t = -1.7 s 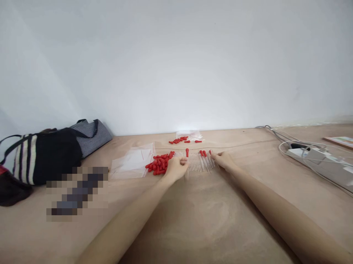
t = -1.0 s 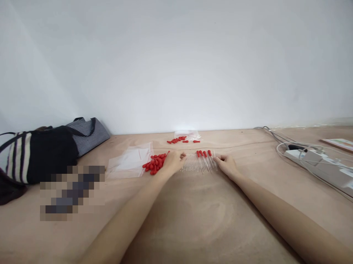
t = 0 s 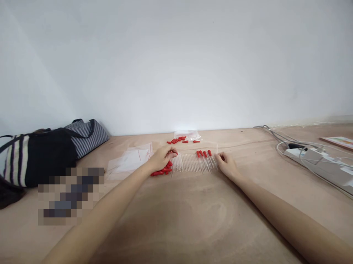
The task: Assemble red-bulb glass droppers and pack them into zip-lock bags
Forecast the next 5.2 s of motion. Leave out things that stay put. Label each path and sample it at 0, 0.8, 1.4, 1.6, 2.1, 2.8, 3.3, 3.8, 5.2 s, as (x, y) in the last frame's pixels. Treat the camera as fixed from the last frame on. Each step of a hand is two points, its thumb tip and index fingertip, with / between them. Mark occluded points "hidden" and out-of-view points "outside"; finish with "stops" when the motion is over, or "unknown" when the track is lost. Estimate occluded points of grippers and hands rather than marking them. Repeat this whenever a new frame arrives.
red rubber bulb: (173, 153) (178, 181) (178, 181) (178, 183) (178, 186) (183, 170) (214, 153) stops
glass dropper tube: (217, 152) (189, 180) (188, 182) (189, 183) (189, 185) (194, 173) (220, 160) (218, 161) (218, 162)
left hand: (175, 156)/(177, 158) (183, 184)/(178, 179) (184, 185)/(183, 183) (183, 186)/(183, 184) (184, 189)/(185, 185) (176, 181)/(176, 173) (176, 164)/(176, 165) (186, 162)/(179, 163) (177, 181)/(181, 175)
right hand: (215, 155)/(216, 160) (196, 183)/(191, 183) (194, 185)/(186, 182) (195, 185)/(186, 183) (195, 186)/(185, 186) (204, 174)/(201, 176) (222, 161)/(222, 165) (219, 161)/(220, 163) (193, 163)/(194, 166)

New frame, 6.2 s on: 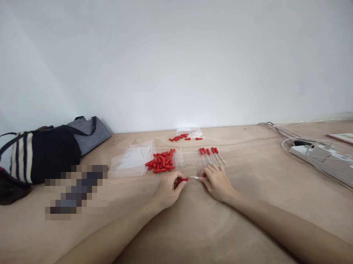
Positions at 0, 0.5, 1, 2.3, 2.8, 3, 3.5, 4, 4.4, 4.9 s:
red rubber bulb: (184, 180) (183, 178) (182, 181) (184, 187) (225, 150) (221, 152) stops
glass dropper tube: (195, 178) (194, 176) (193, 181) (194, 186) (232, 154) (227, 159) hidden hidden hidden (225, 164)
red rubber bulb: hidden hidden hidden hidden (170, 168) (170, 168) (170, 168) (170, 168) (176, 172) (181, 177)
glass dropper tube: hidden hidden hidden hidden hidden hidden hidden hidden (209, 164) (193, 177)
left hand: (184, 181)/(185, 182) (185, 181)/(187, 178) (185, 182)/(186, 183) (189, 188)/(189, 189) (170, 170)/(170, 163) (170, 172)/(171, 167) (170, 171)/(171, 167) (171, 169)/(172, 167) (177, 174)/(178, 174) (183, 179)/(185, 177)
right hand: (201, 177)/(203, 180) (199, 178)/(196, 180) (198, 182)/(194, 183) (195, 184)/(193, 188) (232, 155)/(228, 155) (226, 159)/(225, 159) (216, 157)/(216, 159) (210, 153)/(214, 156) (211, 164)/(208, 164) (203, 179)/(197, 180)

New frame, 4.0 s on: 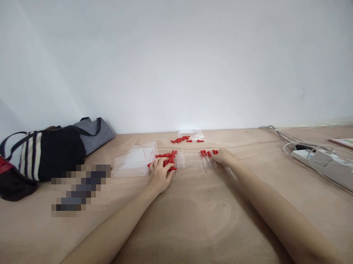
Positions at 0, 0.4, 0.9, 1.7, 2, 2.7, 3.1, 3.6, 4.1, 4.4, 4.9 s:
red rubber bulb: (172, 169) (178, 173) (183, 178) (184, 179) (185, 181) (184, 182) (185, 184) (225, 150) (225, 155) stops
glass dropper tube: hidden (210, 166) (194, 178) (194, 180) (194, 181) (193, 183) (193, 184) (233, 155) (230, 163) stops
red rubber bulb: hidden hidden (159, 183) (159, 183) (159, 183) (159, 183) (159, 183) (159, 183) (159, 185) (164, 180) (178, 182)
left hand: (173, 170)/(174, 168) (179, 175)/(180, 175) (185, 180)/(187, 178) (187, 180)/(188, 181) (188, 182)/(189, 184) (189, 183)/(188, 186) (190, 185)/(189, 186) (173, 183)/(173, 178) (160, 190)/(162, 184) (163, 183)/(163, 182) (182, 186)/(180, 184)
right hand: (212, 155)/(216, 159) (212, 165)/(210, 165) (204, 180)/(198, 181) (201, 183)/(195, 183) (203, 182)/(196, 184) (198, 183)/(193, 186) (196, 183)/(193, 188) (233, 159)/(229, 159) (228, 160)/(228, 161) (218, 159)/(219, 162) (219, 160)/(218, 163)

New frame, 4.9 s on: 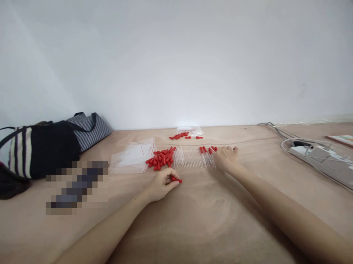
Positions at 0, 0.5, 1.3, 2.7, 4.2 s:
red rubber bulb: (176, 180) (180, 175) (183, 178) (182, 173) (186, 179)
glass dropper tube: hidden (196, 178) (194, 176) (192, 171) (194, 180)
left hand: (180, 182)/(179, 180) (182, 178)/(184, 174) (184, 180)/(188, 178) (185, 175)/(185, 172) (189, 182)/(190, 178)
right hand: (218, 157)/(217, 159) (205, 179)/(204, 180) (200, 175)/(201, 178) (202, 175)/(196, 175) (198, 182)/(194, 185)

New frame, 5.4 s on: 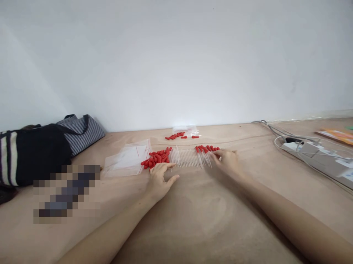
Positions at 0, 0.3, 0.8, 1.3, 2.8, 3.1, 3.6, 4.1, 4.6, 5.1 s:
red rubber bulb: hidden hidden hidden (158, 164) (180, 180) (179, 176) (180, 177) (180, 181) stops
left hand: (177, 177)/(176, 167) (176, 176)/(176, 171) (176, 177)/(177, 174) (164, 164)/(163, 160) (183, 181)/(186, 180) (182, 179)/(184, 176) (183, 179)/(184, 178) (185, 182)/(185, 181) stops
right hand: (211, 156)/(210, 159) (214, 156)/(212, 154) (209, 155)/(209, 159) (209, 155)/(210, 157) (198, 178)/(201, 179) (198, 175)/(198, 178) (195, 179)/(192, 182) (196, 180)/(192, 183) (195, 180)/(190, 183) (194, 179)/(189, 183)

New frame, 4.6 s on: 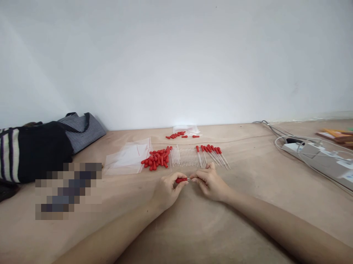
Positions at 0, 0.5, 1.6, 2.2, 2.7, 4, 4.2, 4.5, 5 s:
red rubber bulb: (181, 180) (182, 179) (206, 149) stops
glass dropper tube: (192, 179) (192, 178) (210, 155) (208, 155) hidden (211, 158) stops
red rubber bulb: hidden hidden hidden (163, 164) (159, 162) (178, 175) (178, 175) (178, 176) (179, 178)
left hand: (186, 182)/(187, 180) (186, 181)/(185, 180) (171, 169)/(172, 165) (166, 166)/(165, 163) (162, 161)/(162, 154) (181, 177)/(182, 176) (181, 177)/(182, 175) (182, 178)/(184, 175) (183, 180)/(184, 177)
right hand: (195, 179)/(191, 182) (194, 178)/(189, 182) (209, 154)/(210, 154) (206, 153)/(205, 156) (201, 150)/(204, 154) (198, 177)/(195, 178) (198, 177)/(193, 179) (195, 179)/(193, 183) (196, 179)/(193, 182)

